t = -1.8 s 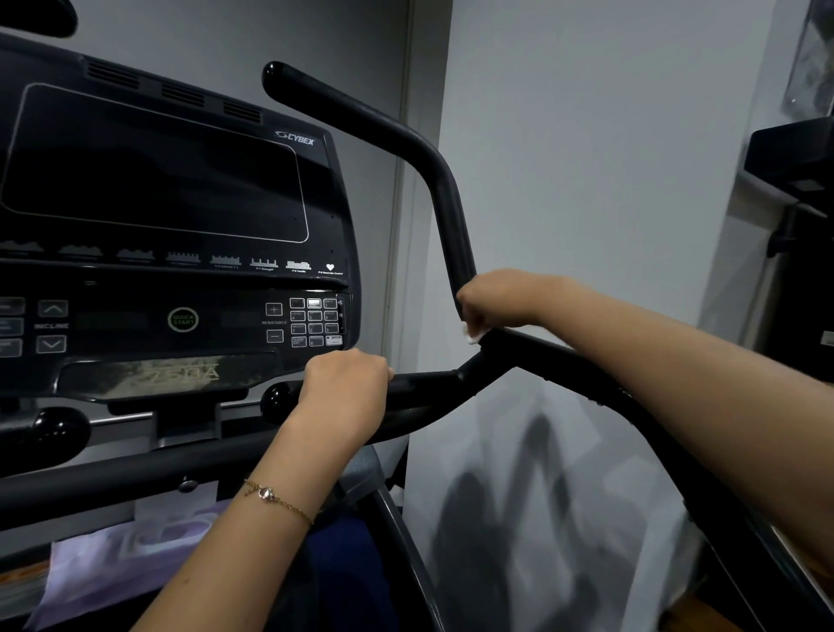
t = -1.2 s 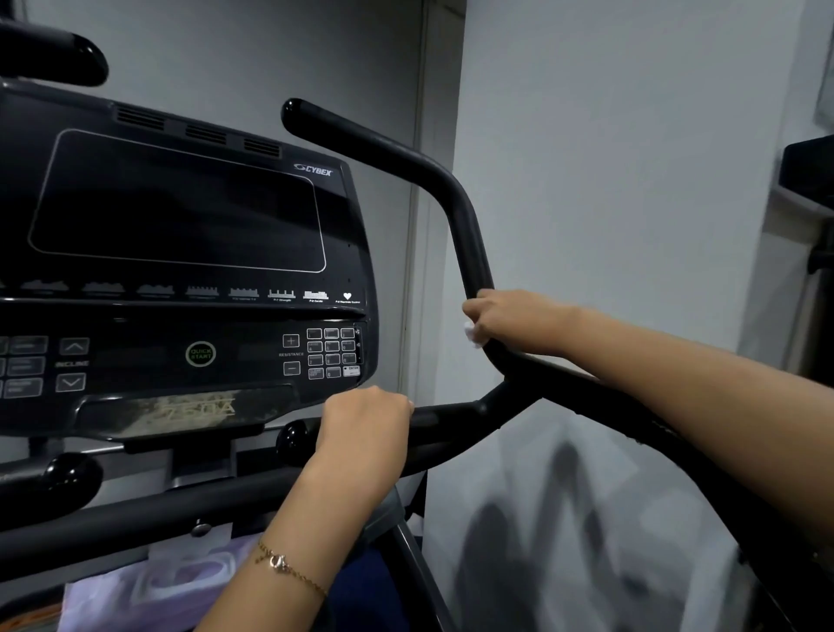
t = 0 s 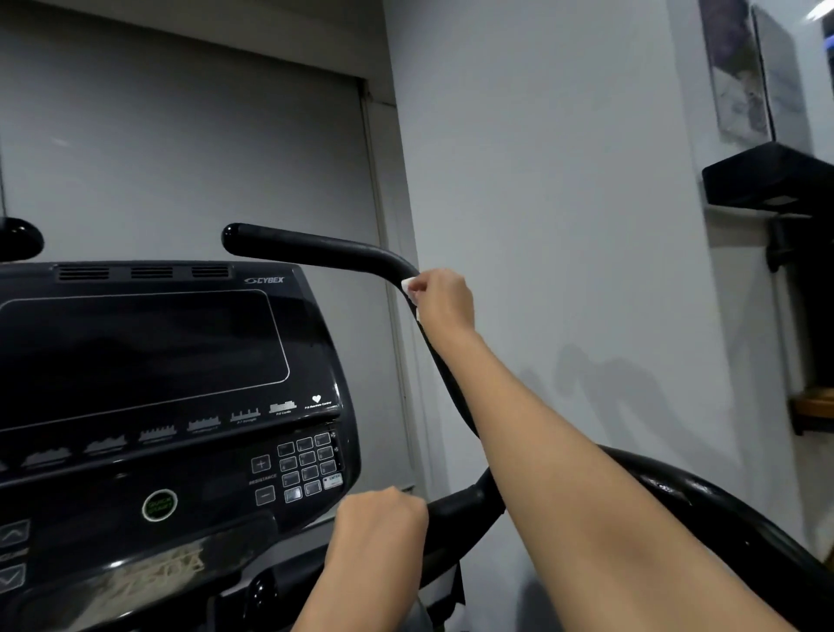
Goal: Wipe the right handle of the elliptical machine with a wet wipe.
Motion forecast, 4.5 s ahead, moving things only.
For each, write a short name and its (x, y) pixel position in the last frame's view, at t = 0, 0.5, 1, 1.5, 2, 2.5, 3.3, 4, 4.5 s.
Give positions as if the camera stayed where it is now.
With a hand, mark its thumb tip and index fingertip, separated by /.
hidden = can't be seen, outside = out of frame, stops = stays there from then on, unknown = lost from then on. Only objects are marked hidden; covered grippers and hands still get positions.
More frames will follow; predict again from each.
white wet wipe: (409, 287) (414, 278) (419, 270) (451, 309) (457, 338) (470, 389) (457, 368) (446, 349) (461, 423)
right hand: (427, 304)/(417, 311) (510, 394)/(501, 403) (433, 272)/(421, 278) (451, 305)/(436, 298) (466, 330)/(452, 334) (488, 379)/(484, 394) (384, 304)/(380, 303) (430, 355)/(428, 350) (453, 406)/(457, 405)

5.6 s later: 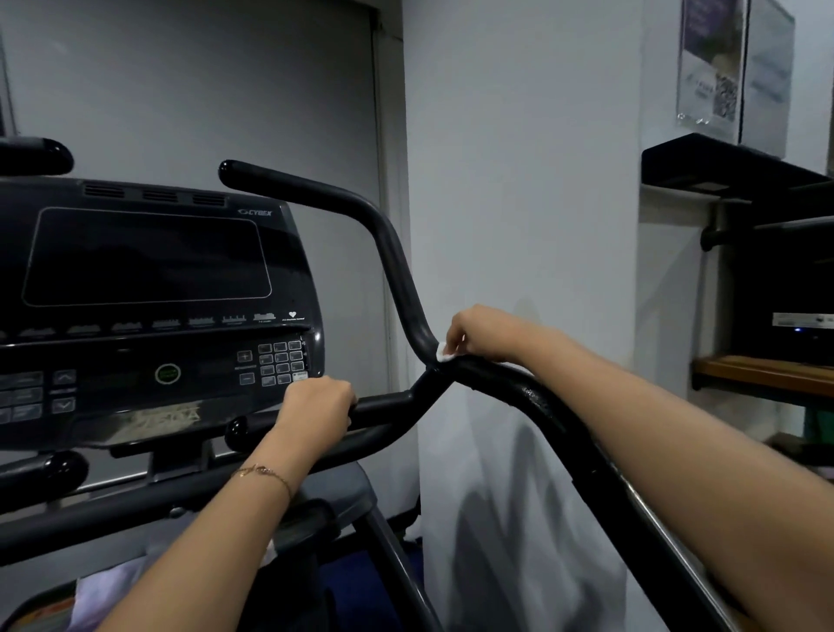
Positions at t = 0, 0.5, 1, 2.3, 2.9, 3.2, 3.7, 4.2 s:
white wet wipe: (443, 352) (430, 362) (453, 377) (507, 412) (467, 354) (514, 370) (529, 393) (556, 411)
left hand: (344, 403)/(353, 394) (334, 402)/(347, 400) (332, 401)/(344, 400) (341, 403)/(350, 401) (340, 403)/(352, 400) (342, 400)/(354, 395) (328, 436)/(345, 393) (285, 430)/(321, 389)
right hand: (454, 355)/(444, 356) (442, 369)/(440, 360) (458, 364)/(455, 362) (495, 412)/(504, 413) (477, 362)/(462, 335) (528, 369)/(518, 383) (538, 392)/(541, 400) (566, 410)/(568, 427)

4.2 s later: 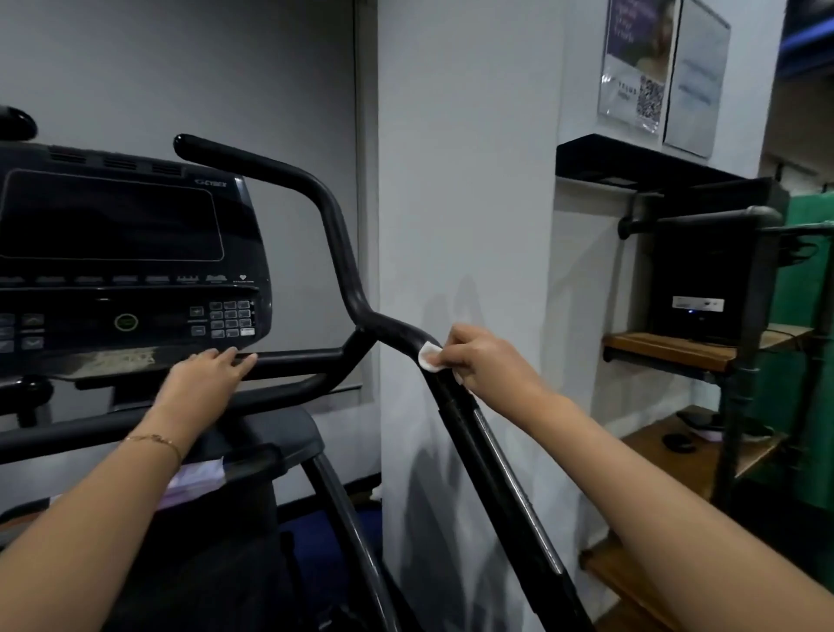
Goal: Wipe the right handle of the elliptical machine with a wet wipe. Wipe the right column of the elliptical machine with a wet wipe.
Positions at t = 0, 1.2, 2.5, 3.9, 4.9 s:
white wet wipe: (429, 356) (420, 380) (482, 475) (443, 404) (470, 455)
left hand: (223, 369)/(258, 339) (219, 361)/(261, 341) (442, 364)/(438, 337) (435, 389)/(443, 400) (466, 445)/(451, 443)
right hand: (435, 355)/(438, 369) (419, 365)/(409, 364) (502, 488)/(477, 483) (457, 397)/(453, 385) (476, 380)/(432, 353)

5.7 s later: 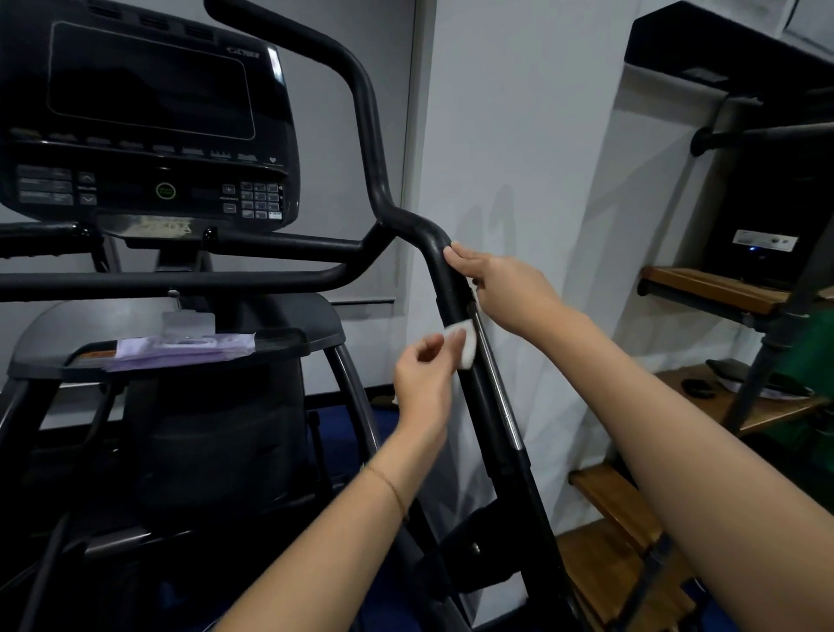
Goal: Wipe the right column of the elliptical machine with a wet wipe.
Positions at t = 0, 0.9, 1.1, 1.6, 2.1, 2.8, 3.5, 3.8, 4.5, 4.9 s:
white wet wipe: (463, 343) (461, 373) (509, 359) (465, 308) (443, 263) (482, 353) (493, 403) (515, 461) (483, 335) (486, 329)
left hand: (461, 332)/(448, 334) (457, 362)/(457, 369) (505, 345)/(507, 350) (452, 322)/(440, 306) (452, 322)/(448, 306) (449, 303)/(452, 310) (460, 301)/(464, 310) stops
right hand: (489, 279)/(439, 243) (507, 292)/(492, 275) (525, 349)/(499, 343) (474, 322)/(468, 310) (460, 269)/(449, 268) (494, 365)/(481, 346) (519, 414)/(489, 404) (538, 475)/(507, 451) (499, 350)/(491, 329) (494, 337)/(484, 315)

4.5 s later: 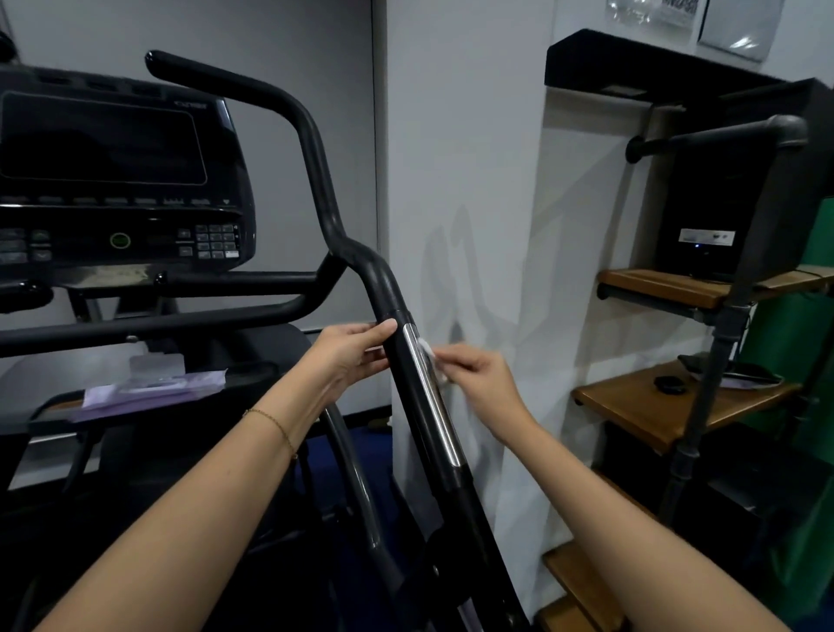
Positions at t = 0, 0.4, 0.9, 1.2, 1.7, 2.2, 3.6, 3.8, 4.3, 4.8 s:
white wet wipe: (429, 354) (431, 349) (427, 388) (432, 456) (435, 476) (452, 501) (350, 322) (305, 257) (366, 246) (369, 249)
left hand: (396, 325)/(403, 331) (395, 324)/(403, 331) (397, 325)/(402, 333) (398, 333)/(403, 339) (401, 343)/(408, 348) (401, 343)/(407, 348) (337, 312)/(346, 316) (309, 253)/(313, 264) (366, 256)/(374, 258) (366, 263)/(375, 258)
right hand: (444, 368)/(436, 348) (439, 355)/(428, 335) (443, 398)/(426, 383) (456, 463)/(428, 458) (474, 475)/(434, 486) (492, 525)/(435, 504) (397, 312)/(391, 300) (387, 348)/(393, 299) (404, 394)/(408, 340) (404, 400)/(408, 340)

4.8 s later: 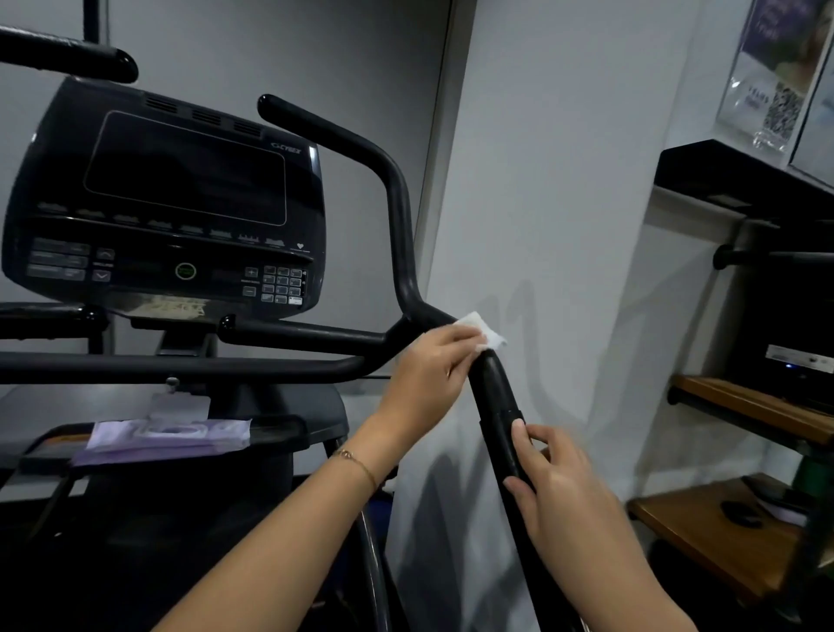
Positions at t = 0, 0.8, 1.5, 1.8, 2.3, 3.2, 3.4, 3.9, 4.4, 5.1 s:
white wet wipe: (478, 331) (495, 340) (465, 343) (469, 357) (438, 341) (471, 400) (502, 450) (523, 486) (505, 447) (519, 503)
left hand: (477, 348)/(480, 341) (486, 344)/(501, 348) (480, 366)/(471, 339) (482, 378)/(485, 352) (448, 341)/(466, 356) (474, 401)/(496, 433) (506, 477)/(510, 446) (529, 513)/(531, 476) (514, 474)/(509, 439) (523, 494)/(495, 480)
right hand: (502, 522)/(512, 445) (504, 520)/(511, 440) (503, 515)/(512, 440) (503, 513)/(513, 439) (505, 511)/(513, 440) (524, 476)/(517, 418) (546, 578)/(544, 507) (544, 570)/(553, 504) (546, 572)/(553, 503) outside

